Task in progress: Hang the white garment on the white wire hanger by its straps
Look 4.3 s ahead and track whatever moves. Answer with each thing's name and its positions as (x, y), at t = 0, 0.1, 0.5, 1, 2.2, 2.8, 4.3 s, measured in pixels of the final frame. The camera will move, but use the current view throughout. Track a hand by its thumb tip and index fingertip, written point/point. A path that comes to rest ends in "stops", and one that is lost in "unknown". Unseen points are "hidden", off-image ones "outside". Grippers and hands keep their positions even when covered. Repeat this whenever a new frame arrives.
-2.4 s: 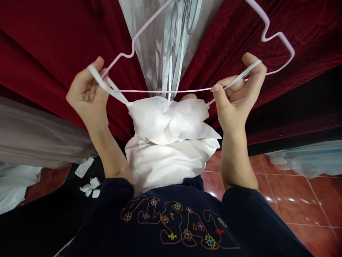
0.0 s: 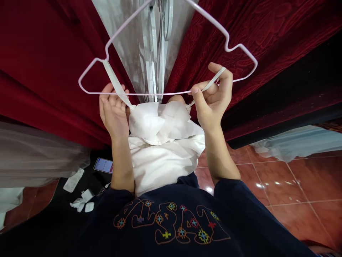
pale pinkish-white wire hanger: (167, 51) (166, 52) (156, 52) (164, 52) (169, 56) (166, 53) (147, 53)
left hand: (100, 97)/(110, 93) (100, 94)/(110, 97) (95, 98)/(104, 105) (99, 96)/(108, 105) (119, 98)/(124, 102) (68, 67)/(94, 50) (120, 92)/(125, 101)

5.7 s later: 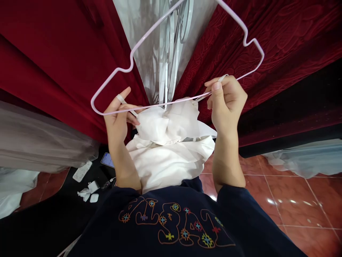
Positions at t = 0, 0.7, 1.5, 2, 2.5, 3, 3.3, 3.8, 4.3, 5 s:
pale pinkish-white wire hanger: (186, 54) (186, 51) (176, 51) (178, 53) (185, 54) (173, 56) (183, 54) (166, 52) (168, 52) (173, 53)
left hand: (126, 101)/(129, 89) (132, 74)/(124, 75) (79, 70)/(93, 82) (83, 74)/(97, 86) (94, 82)/(117, 90) (61, 80)/(103, 74) (77, 101)/(85, 92) (113, 88)/(132, 101) (118, 90)/(133, 104) (121, 94)/(137, 106)
right hand: (219, 83)/(205, 88) (207, 86)/(196, 92) (272, 74)/(275, 65) (279, 52)/(271, 53) (189, 100)/(181, 97) (187, 99)/(179, 100) (195, 96)/(185, 95) (208, 94)/(209, 81) (212, 84)/(212, 76) (215, 93)/(223, 79)

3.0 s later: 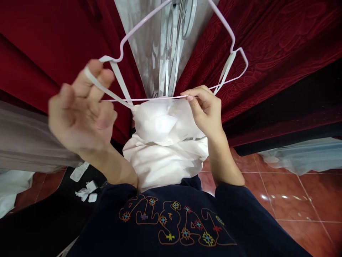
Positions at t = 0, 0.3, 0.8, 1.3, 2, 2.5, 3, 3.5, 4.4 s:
pale pinkish-white wire hanger: (175, 53) (186, 50) (169, 48) (172, 47) (177, 49) (191, 47) (185, 46) stops
left hand: (59, 74)/(104, 70) (75, 98)/(83, 89) (114, 85)/(133, 99) (118, 87)/(133, 102) (122, 92)/(138, 104) (126, 101)/(131, 94) (113, 90)/(96, 63) (131, 94)/(112, 64) (80, 81)/(100, 68)
right hand: (189, 97)/(181, 99) (197, 95)/(187, 94) (211, 93)/(212, 79) (216, 82)/(215, 74) (217, 91)/(226, 77) (222, 85)/(229, 73) (206, 91)/(209, 77) (207, 90)/(209, 77) (210, 89)/(211, 74)

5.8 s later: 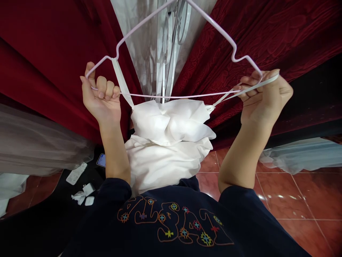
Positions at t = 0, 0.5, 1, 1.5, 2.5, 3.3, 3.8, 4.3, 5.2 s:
pale pinkish-white wire hanger: (175, 53) (177, 53) (177, 54) (176, 53) (163, 59) (162, 53) (164, 51) (174, 52) (182, 51)
left hand: (80, 74)/(86, 66) (81, 85)/(88, 67) (82, 77)/(95, 70) (136, 101)/(139, 105) (130, 95)/(137, 94) (127, 90)/(133, 98) (124, 87)/(130, 99) (129, 91)/(133, 100) (125, 96)/(105, 63)
right hand: (284, 62)/(251, 76) (217, 76)/(231, 57) (175, 116)/(172, 98) (171, 107)/(170, 97) (170, 106)/(167, 98) (204, 86)/(203, 81) (271, 60)/(258, 48) (225, 91)/(223, 82) (220, 91)/(216, 90)

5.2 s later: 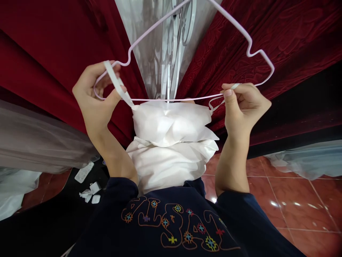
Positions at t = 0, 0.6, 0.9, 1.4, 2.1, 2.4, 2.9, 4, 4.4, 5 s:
pale pinkish-white wire hanger: (187, 53) (184, 55) (184, 55) (185, 52) (181, 56) (182, 55) (188, 58) (187, 56) (171, 57) (169, 56)
left hand: (131, 98)/(113, 67) (132, 74)/(118, 44) (131, 81)/(117, 46) (93, 83)/(118, 92) (96, 86)/(113, 97) (99, 87)/(115, 97) (105, 88)/(120, 98) (87, 92)/(94, 80) (125, 91)/(139, 103) (120, 90)/(133, 106)
right hand: (227, 92)/(222, 90) (222, 93)/(219, 93) (222, 93)/(218, 93) (232, 91)/(228, 82) (239, 68)/(244, 57) (231, 73)/(254, 53) (179, 119)/(178, 102) (182, 114)/(179, 100) (176, 114)/(173, 99) (223, 81)/(221, 81)

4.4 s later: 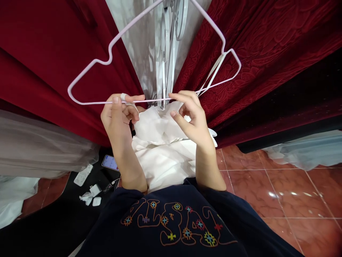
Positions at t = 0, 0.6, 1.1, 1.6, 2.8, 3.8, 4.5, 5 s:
pale pinkish-white wire hanger: (163, 53) (161, 52) (164, 53) (163, 53) (167, 52) (175, 53) (180, 52) (171, 52)
left hand: (116, 91)/(132, 103) (111, 89)/(127, 106) (109, 89)/(130, 106) (104, 89)/(128, 104) (112, 88)/(130, 105) (91, 93)/(82, 84) (95, 70)/(107, 80) (85, 91)/(105, 105)
right hand: (172, 113)/(168, 97) (219, 76)/(217, 76) (250, 102)/(259, 96) (261, 107)/(263, 112) (311, 78)/(275, 91) (201, 85)/(201, 87) (199, 90)/(193, 89) (235, 93)/(237, 80)

